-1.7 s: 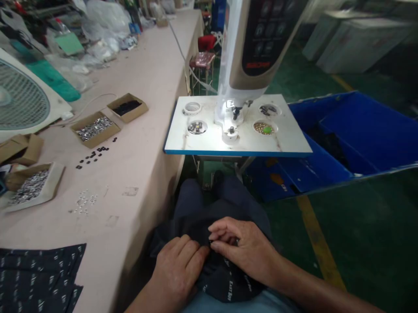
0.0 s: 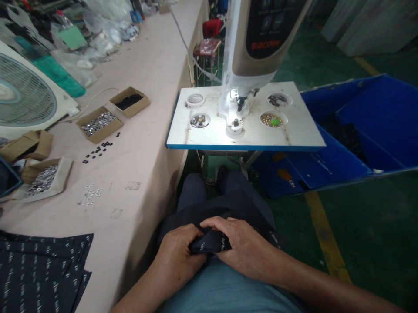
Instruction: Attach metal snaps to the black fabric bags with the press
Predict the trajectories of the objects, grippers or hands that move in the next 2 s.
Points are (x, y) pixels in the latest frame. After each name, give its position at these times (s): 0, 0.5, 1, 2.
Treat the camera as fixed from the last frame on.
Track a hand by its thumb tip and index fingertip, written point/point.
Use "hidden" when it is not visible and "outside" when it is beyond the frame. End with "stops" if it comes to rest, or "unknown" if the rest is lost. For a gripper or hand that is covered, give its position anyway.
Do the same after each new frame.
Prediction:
left hand: (198, 250)/(203, 249) (212, 254)/(203, 254) (212, 253)/(202, 254) (215, 249)/(208, 248)

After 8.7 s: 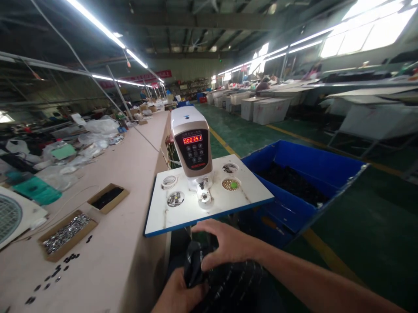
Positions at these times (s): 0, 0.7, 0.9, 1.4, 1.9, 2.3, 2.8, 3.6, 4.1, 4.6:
black printed fabric bag: (222, 278) (222, 268) (223, 270) (221, 257) (213, 233) (213, 222) (215, 217) (216, 226) (218, 222) (217, 220)
right hand: (204, 258)/(194, 227) (210, 245)/(200, 227) (208, 236)/(204, 233) (217, 239)/(223, 238) (209, 202)/(210, 208) (205, 194)/(210, 199) (204, 190)/(208, 194) (206, 191)/(206, 191) stops

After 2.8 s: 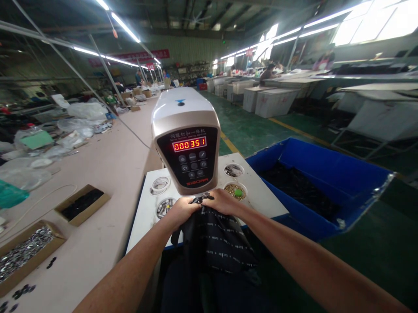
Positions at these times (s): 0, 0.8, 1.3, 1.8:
black printed fabric bag: (214, 239) (215, 251) (218, 245) (216, 241)

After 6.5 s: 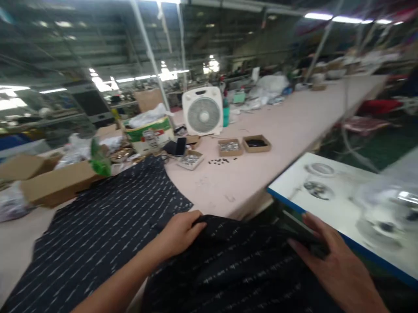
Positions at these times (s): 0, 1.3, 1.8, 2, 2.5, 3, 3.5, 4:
black printed fabric bag: (232, 265) (253, 271) (252, 269) (254, 270) (250, 271) (243, 264) (237, 260) (236, 251)
left hand: (206, 224)/(202, 231) (255, 239)/(262, 229) (250, 251)/(254, 255) (249, 262)/(247, 259) (244, 247)/(247, 250) (242, 251)/(246, 252) (241, 251)/(242, 250) (240, 244)/(242, 243)
right hand: (300, 239)/(310, 217) (276, 249)/(271, 250) (268, 276)/(257, 249) (273, 262)/(271, 261) (268, 260)/(271, 265) (259, 254)/(264, 261) (254, 246)/(255, 251) (252, 247)/(246, 235)

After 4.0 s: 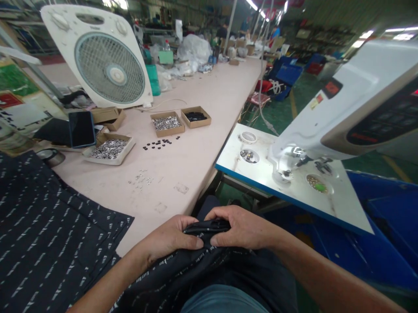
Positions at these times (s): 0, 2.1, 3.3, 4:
black printed fabric bag: (199, 256) (229, 260) (244, 283) (244, 286)
small black snap piece: hidden (210, 217) (237, 283) (242, 284)
left hand: (203, 246)/(203, 238) (205, 274)/(217, 264) (233, 297)/(238, 295) (219, 289)/(232, 292)
right hand: (215, 243)/(206, 229) (209, 220)/(211, 213) (243, 285)/(234, 265) outside/(234, 276)

